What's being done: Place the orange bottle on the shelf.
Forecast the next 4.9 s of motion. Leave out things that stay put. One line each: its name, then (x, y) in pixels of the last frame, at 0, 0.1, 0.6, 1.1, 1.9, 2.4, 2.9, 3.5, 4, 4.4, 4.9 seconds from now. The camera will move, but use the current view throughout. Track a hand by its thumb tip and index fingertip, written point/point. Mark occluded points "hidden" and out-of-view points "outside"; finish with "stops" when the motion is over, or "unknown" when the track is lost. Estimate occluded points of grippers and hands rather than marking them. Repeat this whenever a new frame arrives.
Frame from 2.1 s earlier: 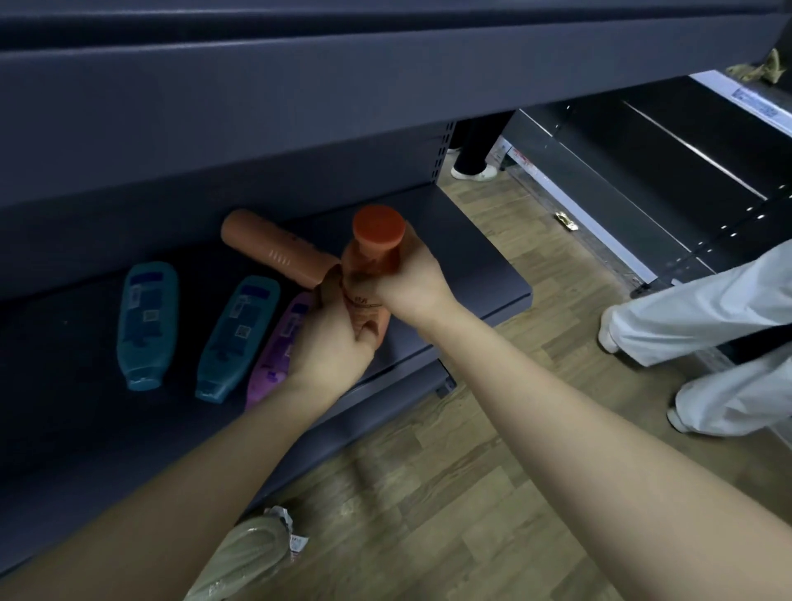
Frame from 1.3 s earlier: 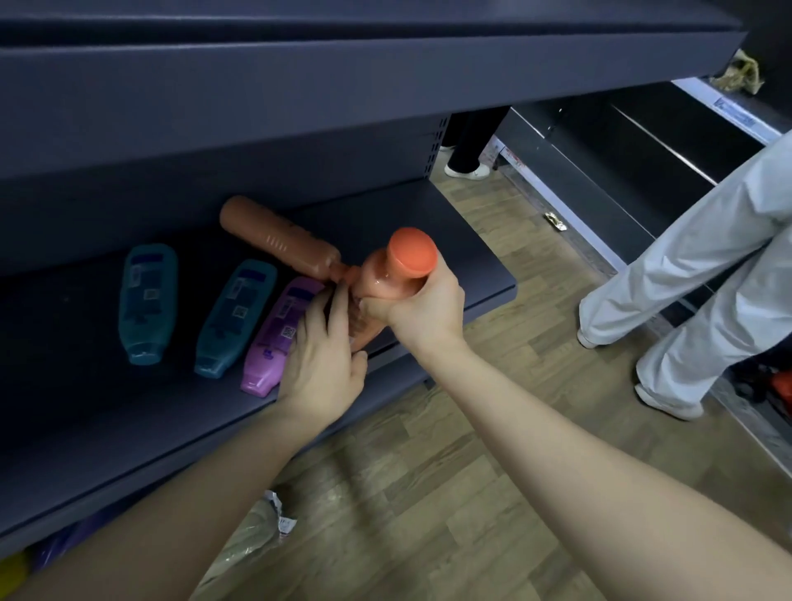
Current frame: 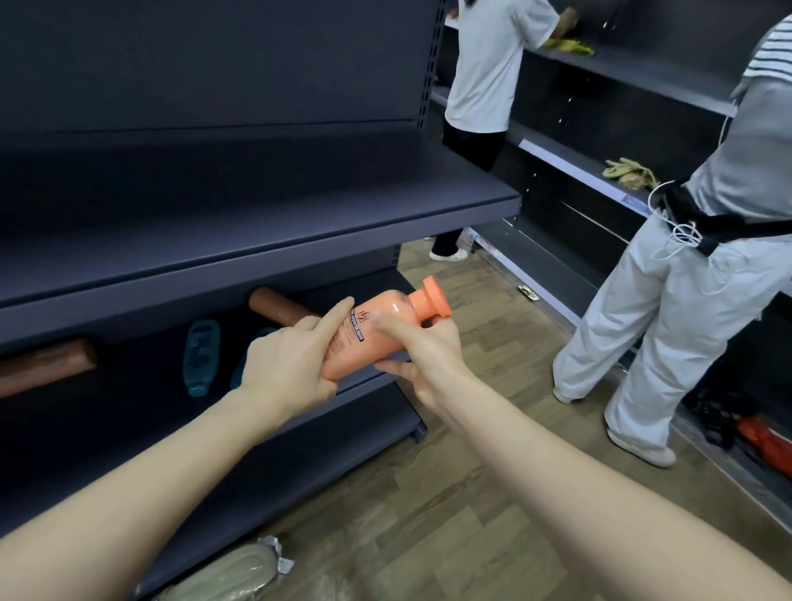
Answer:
orange shampoo bottle: (369, 335) (367, 327) (338, 292) (285, 251) (195, 178) (152, 173) (176, 147) (90, 203) outside outside outside
left hand: (337, 366)/(348, 280) (333, 364)/(346, 273) (325, 337)/(319, 227) (294, 317)/(268, 200) (223, 271)/(202, 182) (152, 284)/(177, 170) (233, 198)/(150, 115) (158, 244)/(48, 176) outside outside outside
right hand: (366, 317)/(395, 302) (366, 308)/(396, 294) (357, 255)/(386, 228) (324, 250)/(336, 211) (197, 337)/(193, 267) (145, 349)/(175, 245) (173, 296)/(220, 206) (126, 340)/(153, 252) outside outside outside

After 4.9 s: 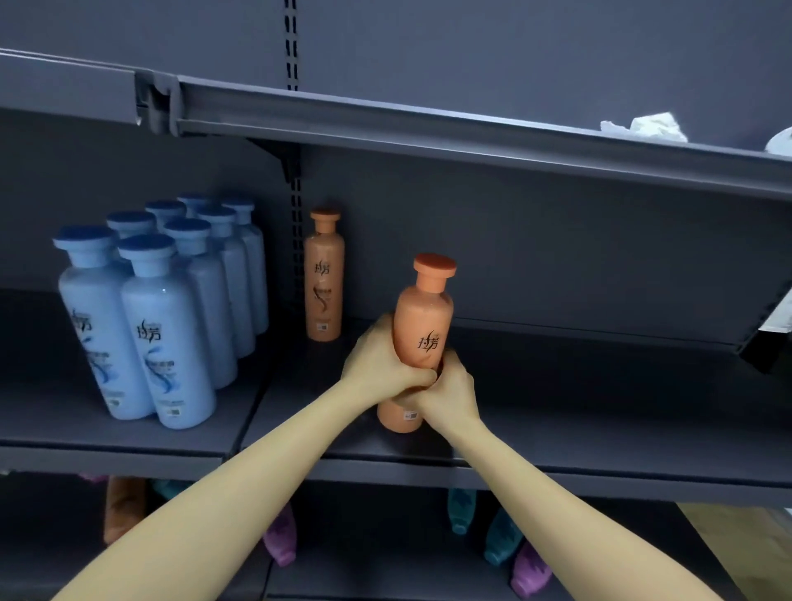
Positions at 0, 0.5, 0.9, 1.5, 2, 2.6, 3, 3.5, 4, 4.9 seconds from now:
orange shampoo bottle: (418, 344) (388, 319) (390, 309) (377, 280) (365, 279) (365, 278) (362, 275) (362, 275) (361, 275) (364, 281)
left hand: (435, 378)/(410, 329) (404, 355)/(383, 299) (361, 327)/(353, 304) (333, 321)/(300, 285) (341, 317)/(306, 274) (336, 317)/(308, 280) (333, 317)/(309, 281) (332, 318)/(308, 280) (331, 320)/(310, 283) (356, 373)/(336, 353)
right hand: (389, 392)/(416, 358) (369, 368)/(397, 340) (365, 351)/(396, 329) (356, 318)/(387, 297) (345, 317)/(377, 298) (349, 329)/(372, 300) (346, 326)/(370, 296) (346, 325)/(370, 294) (347, 326)/(370, 297) (390, 388)/(400, 361)

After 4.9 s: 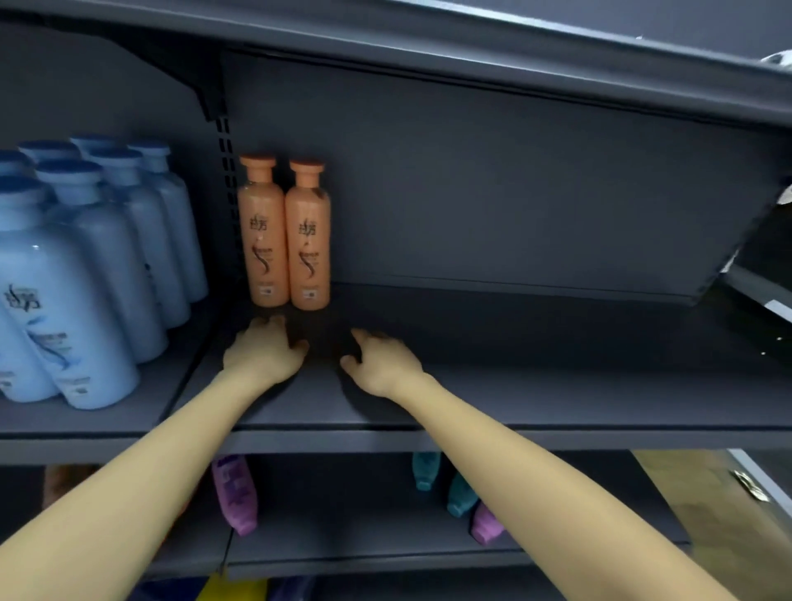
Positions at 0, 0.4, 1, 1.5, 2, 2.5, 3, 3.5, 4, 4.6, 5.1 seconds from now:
orange shampoo bottle: (64, 483) (64, 483) (64, 483) (64, 483) (64, 483) (64, 483) (64, 483) (64, 483) (64, 483) (63, 489) (62, 512)
left hand: (305, 340)/(284, 320) (298, 397)/(267, 376) (62, 599)/(3, 593) outside outside outside outside (59, 562)/(43, 553) (58, 572)/(52, 550) (49, 585)/(47, 553) outside/(40, 585)
right hand: (341, 355)/(353, 325) (347, 407)/(351, 370) (127, 586)/(131, 514) outside outside outside (25, 567)/(42, 539) (70, 558)/(75, 531) (71, 552)/(58, 529) (59, 562)/(47, 545) (52, 591)/(47, 579)

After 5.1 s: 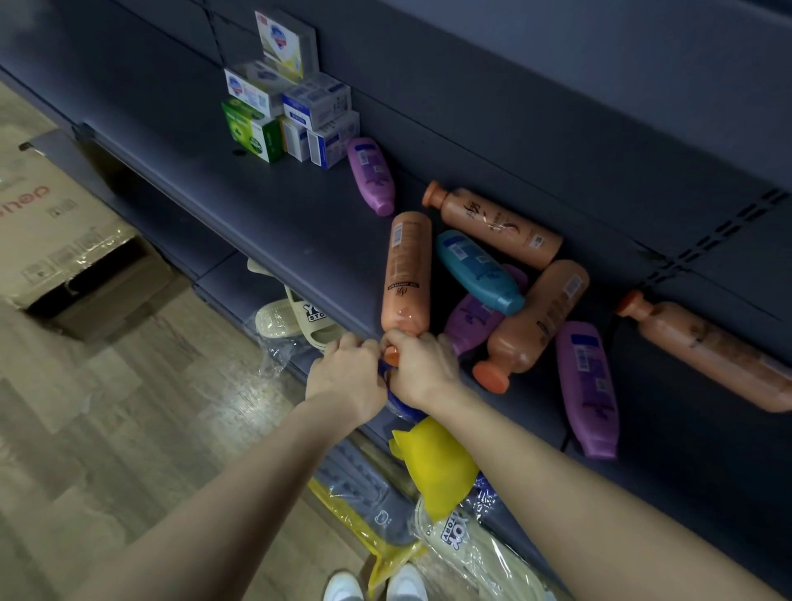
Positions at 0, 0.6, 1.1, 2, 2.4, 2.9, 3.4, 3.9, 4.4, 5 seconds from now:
orange shampoo bottle: (407, 281) (406, 280) (365, 288) (251, 247) (251, 68) hidden hidden outside hidden hidden
left hand: (373, 371)/(374, 345) (342, 381)/(337, 351) (294, 377)/(298, 340) (212, 393)/(150, 227) unknown
right hand: (388, 363)/(381, 344) (378, 332)/(383, 309) (356, 303)/(355, 272) unknown

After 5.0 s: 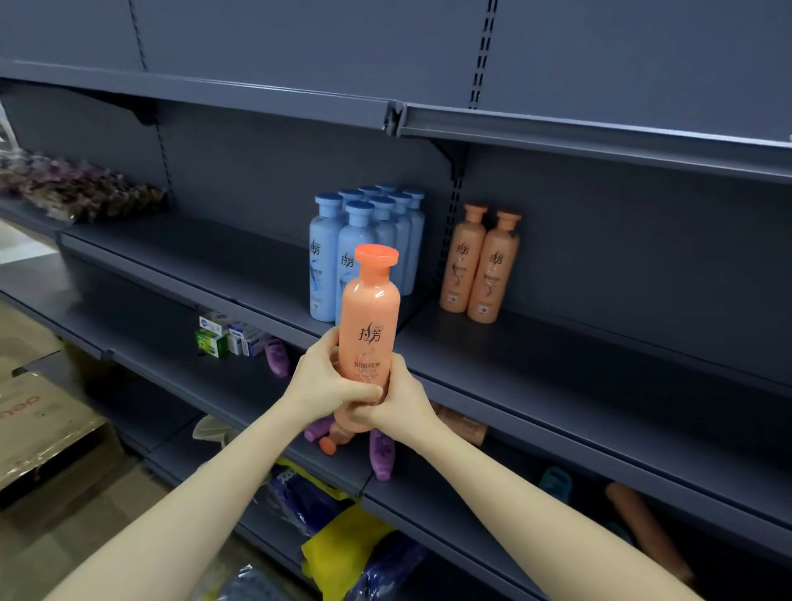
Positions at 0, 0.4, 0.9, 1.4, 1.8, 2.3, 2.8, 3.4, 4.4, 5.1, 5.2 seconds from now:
orange shampoo bottle: (368, 338) (427, 349) (464, 326) (463, 298) (460, 288) (460, 276) (455, 265) stops
left hand: (379, 395)/(369, 343) (442, 406)/(426, 350) (471, 380)/(464, 325) (469, 342)/(465, 298) (461, 330)/(459, 291) (456, 317)/(461, 275) (454, 304)/(451, 264) (454, 307)/(451, 269) (458, 296)/(449, 261) stops
right hand: (346, 408)/(366, 360) (397, 415)/(419, 367) (433, 387)/(455, 348) (436, 347)/(462, 319) (432, 334)/(459, 307) (434, 320)/(459, 293) (431, 311)/(452, 280) (431, 315)/(448, 286) (436, 302)/(452, 289) stops

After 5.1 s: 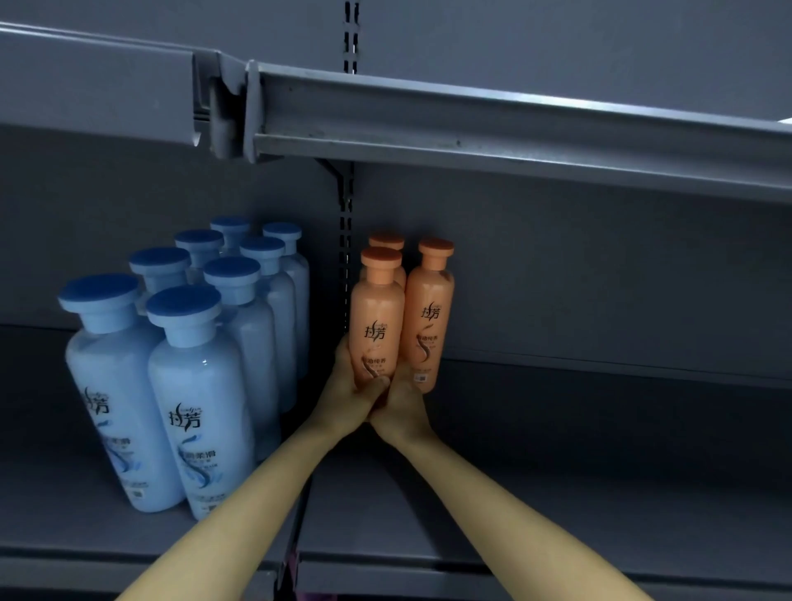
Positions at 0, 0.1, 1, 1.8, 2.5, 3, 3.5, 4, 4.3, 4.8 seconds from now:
left hand: (386, 375)/(359, 323) (386, 376)/(360, 323) (378, 399)/(362, 366) (460, 507)/(430, 461) outside outside outside outside outside outside
right hand: (362, 382)/(374, 353) (360, 383)/(373, 353) (379, 423)/(385, 386) (521, 540)/(523, 494) outside outside outside outside outside outside

